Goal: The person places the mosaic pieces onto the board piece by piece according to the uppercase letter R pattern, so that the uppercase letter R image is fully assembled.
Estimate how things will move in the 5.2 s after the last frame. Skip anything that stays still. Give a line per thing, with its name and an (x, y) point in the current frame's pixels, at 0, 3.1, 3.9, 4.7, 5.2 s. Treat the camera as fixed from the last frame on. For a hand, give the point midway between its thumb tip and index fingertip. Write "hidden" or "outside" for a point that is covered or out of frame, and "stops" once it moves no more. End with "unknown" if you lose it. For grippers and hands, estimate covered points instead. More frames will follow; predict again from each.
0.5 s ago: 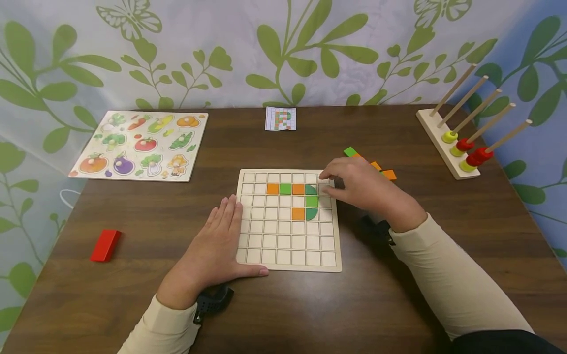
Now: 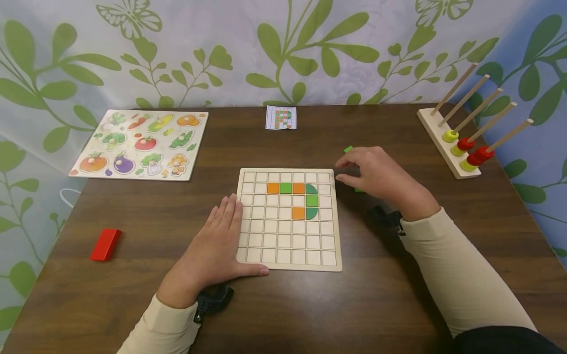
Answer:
green square tile: hidden (366, 176) (362, 173) (347, 177) (337, 181)
right hand: (343, 175) (370, 175) (365, 172) (350, 178) (340, 182)

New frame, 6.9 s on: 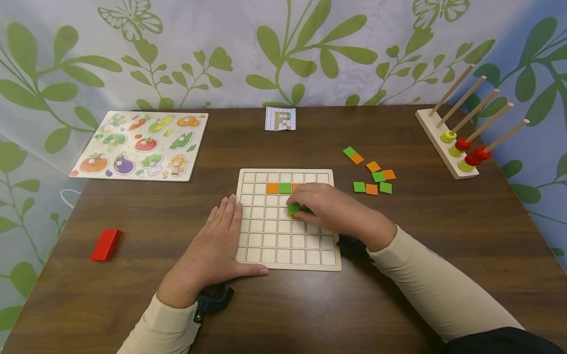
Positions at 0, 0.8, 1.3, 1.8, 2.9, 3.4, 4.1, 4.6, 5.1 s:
right hand: (296, 215) (290, 217) (286, 219) (288, 219) (304, 206) (322, 194) (358, 185) (371, 185) (374, 189)

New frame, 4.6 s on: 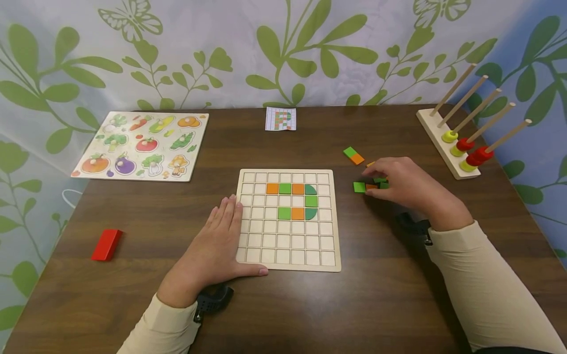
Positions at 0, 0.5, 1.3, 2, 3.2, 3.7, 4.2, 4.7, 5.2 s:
orange square tile: (371, 188) (371, 188) (371, 189) (372, 187) (342, 188) (317, 189) (301, 192) (287, 197) (277, 204)
right hand: (371, 185) (374, 189) (375, 192) (374, 189) (345, 190) (320, 192) (304, 197) (287, 200) (279, 207)

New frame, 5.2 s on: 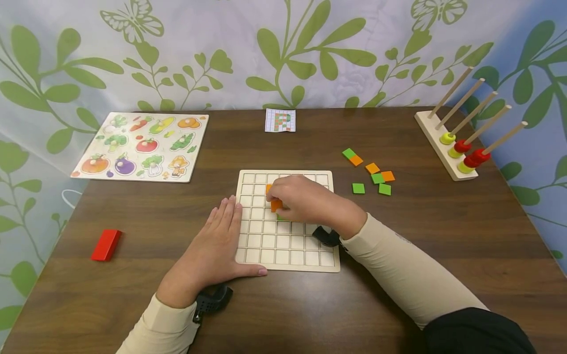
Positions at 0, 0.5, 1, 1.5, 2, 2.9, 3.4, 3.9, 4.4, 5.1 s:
right hand: (278, 208) (272, 216) (271, 217) (274, 217) (292, 207) (349, 187) (360, 186) (365, 188) (364, 190) (362, 193)

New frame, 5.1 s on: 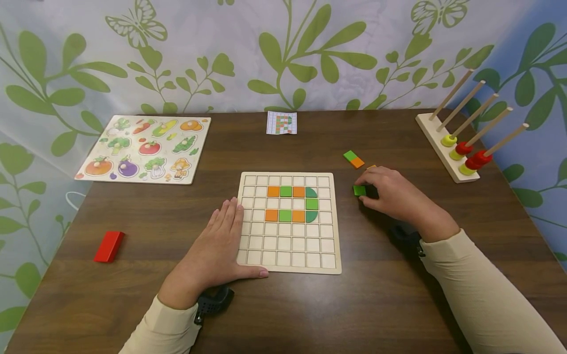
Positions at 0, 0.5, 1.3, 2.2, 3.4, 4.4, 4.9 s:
green square tile: (360, 191) (359, 191) (351, 190) (303, 192) (272, 202) stops
right hand: (363, 194) (363, 195) (354, 194) (304, 198) (274, 207) stops

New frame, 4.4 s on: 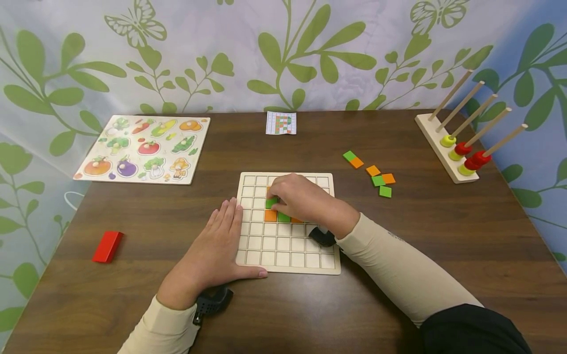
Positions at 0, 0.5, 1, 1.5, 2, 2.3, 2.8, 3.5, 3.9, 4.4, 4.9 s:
right hand: (274, 207) (276, 206) (279, 205) (294, 201) (325, 193) (346, 190) (378, 188) (389, 191) stops

